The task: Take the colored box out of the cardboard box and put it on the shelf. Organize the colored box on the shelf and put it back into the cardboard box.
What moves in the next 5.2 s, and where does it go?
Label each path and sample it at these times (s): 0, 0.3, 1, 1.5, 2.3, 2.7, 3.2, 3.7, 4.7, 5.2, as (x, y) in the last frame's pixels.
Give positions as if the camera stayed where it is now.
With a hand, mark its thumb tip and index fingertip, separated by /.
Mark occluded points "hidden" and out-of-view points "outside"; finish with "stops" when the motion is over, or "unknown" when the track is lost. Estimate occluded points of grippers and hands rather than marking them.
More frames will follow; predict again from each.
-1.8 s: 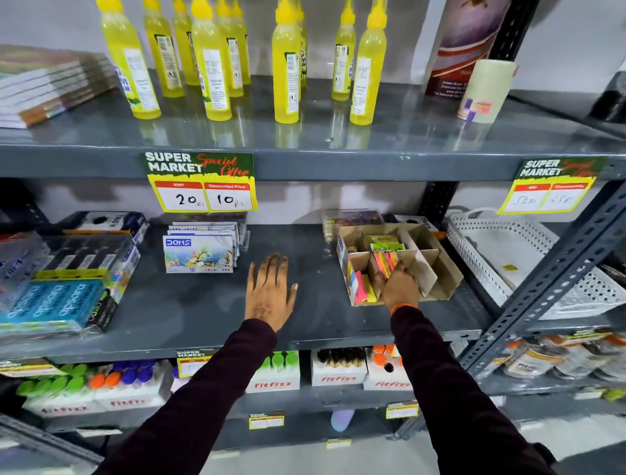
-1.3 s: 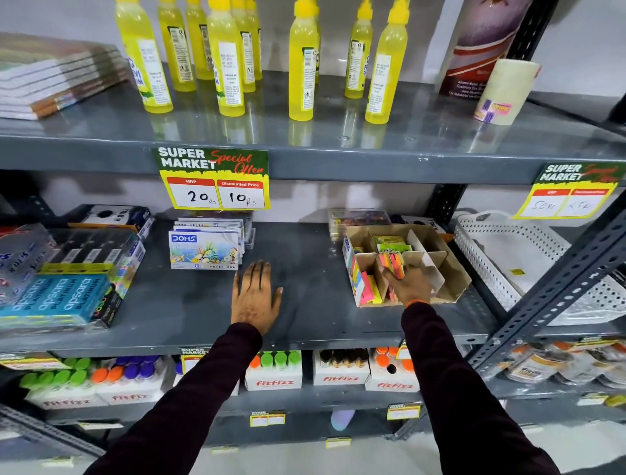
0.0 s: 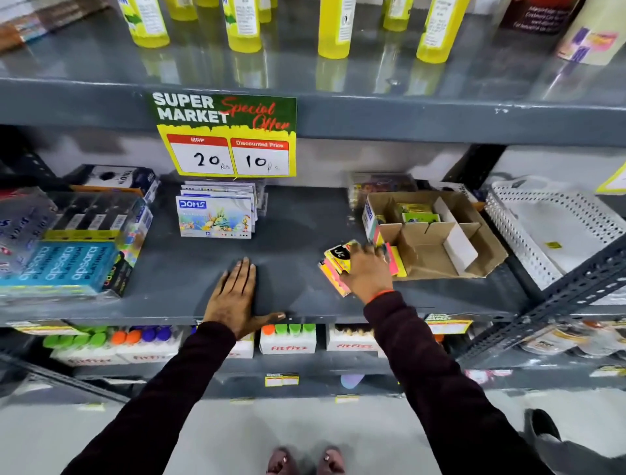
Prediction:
yellow sticky note pack: (340, 255) (341, 249) (321, 228) (319, 228) (319, 228) (319, 228) (319, 228) (319, 228) hidden hidden
orange sticky note pack: hidden hidden hidden (331, 247) (285, 250) (285, 250) (285, 250) (285, 250) (285, 250) hidden
pink sticky note pack: hidden hidden hidden hidden (328, 262) (285, 263) (279, 286) stops
yellow sticky note pack: hidden hidden hidden hidden hidden (353, 267) (340, 268) (334, 231) (324, 229) (324, 229)
orange sticky note pack: hidden hidden hidden hidden hidden hidden hidden (341, 273) (333, 263) (278, 249)
left hand: (282, 312)/(251, 266) (280, 322)/(251, 268) (278, 321)/(250, 267) (277, 323)/(251, 265) (279, 322)/(250, 267) (276, 324)/(250, 266) (263, 310)/(248, 263) (278, 324)/(251, 265) stops
right hand: (346, 274)/(355, 250) (347, 259)/(361, 240) (329, 241)/(335, 235) (331, 236)/(331, 229) (350, 268)/(356, 257) (311, 283)/(301, 261) (339, 273)/(362, 258) (350, 223)/(349, 220) (332, 273)/(344, 259) (290, 244)/(278, 235)

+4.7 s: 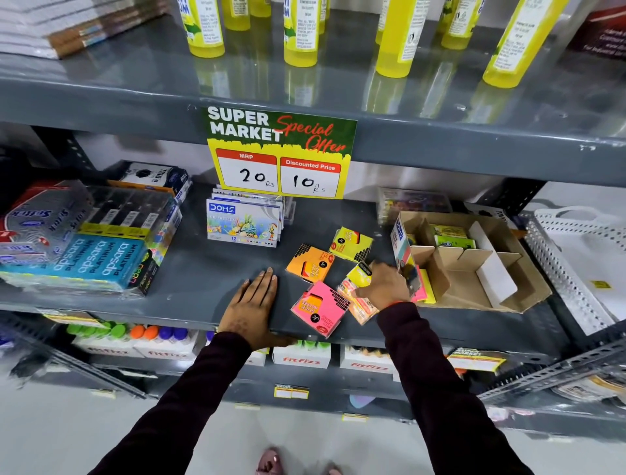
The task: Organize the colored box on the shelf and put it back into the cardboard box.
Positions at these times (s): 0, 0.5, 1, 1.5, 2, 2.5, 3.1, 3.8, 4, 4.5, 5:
orange sticky note pack: (358, 281) (303, 261) (313, 263) (313, 263) (313, 263) (313, 263) (313, 263) (313, 263) (310, 262) (316, 260) (478, 262)
pink sticky note pack: (364, 293) (364, 293) (362, 291) (312, 299) (313, 312) (314, 311) (466, 269) (461, 288) stops
right hand: (357, 292)/(370, 278) (316, 258)/(304, 247) (360, 296)/(376, 284) (321, 320)/(319, 297) (302, 331)/(326, 297) (308, 328)/(336, 286) (450, 274)/(474, 279) (354, 252)/(369, 250) (308, 281)/(327, 252) (312, 282)/(336, 247) (453, 271)/(482, 275)

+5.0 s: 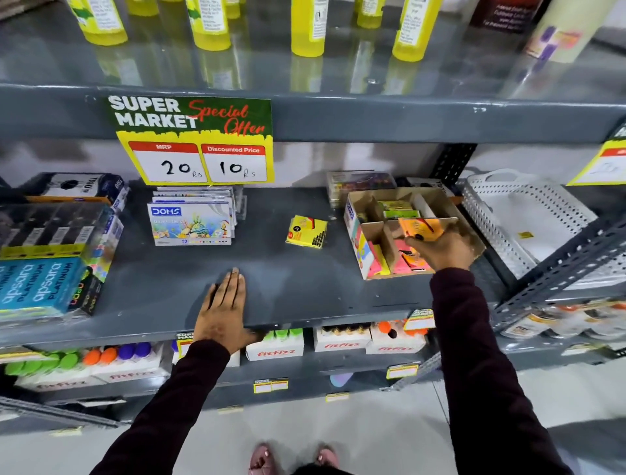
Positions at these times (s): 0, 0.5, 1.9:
yellow sticky note pack: (307, 231) (307, 231) (405, 222)
orange sticky note pack: (421, 229) (406, 240) (406, 258)

